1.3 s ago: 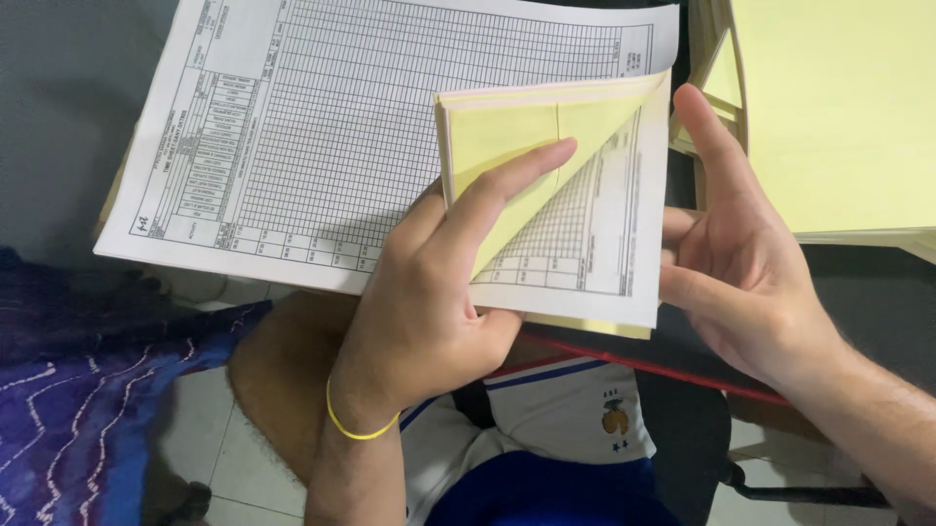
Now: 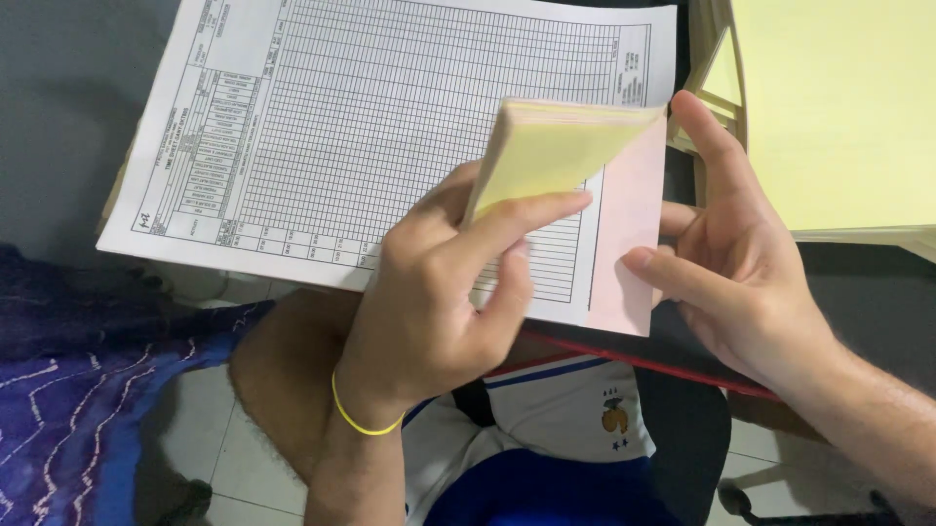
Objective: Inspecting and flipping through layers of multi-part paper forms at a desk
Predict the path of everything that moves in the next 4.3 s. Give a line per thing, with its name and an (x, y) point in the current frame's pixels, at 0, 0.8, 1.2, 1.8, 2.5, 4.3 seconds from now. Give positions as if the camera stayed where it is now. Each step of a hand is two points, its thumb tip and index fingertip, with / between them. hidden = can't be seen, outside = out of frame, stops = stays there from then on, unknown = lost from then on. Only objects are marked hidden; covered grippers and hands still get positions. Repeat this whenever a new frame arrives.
stack of multi-part forms with printed grid: (402, 153) (403, 150) (406, 150) (406, 155) (365, 154) outside
left hand: (512, 240)/(574, 202) (556, 278)/(578, 189) (510, 214)/(608, 195) (607, 313)/(576, 198) (494, 194)/(409, 58) (802, 484)/(743, 495)
right hand: (643, 259)/(679, 92) (658, 280)/(687, 89) (655, 274)/(687, 94) (645, 266)/(680, 96) (664, 224)/(685, 116) unknown

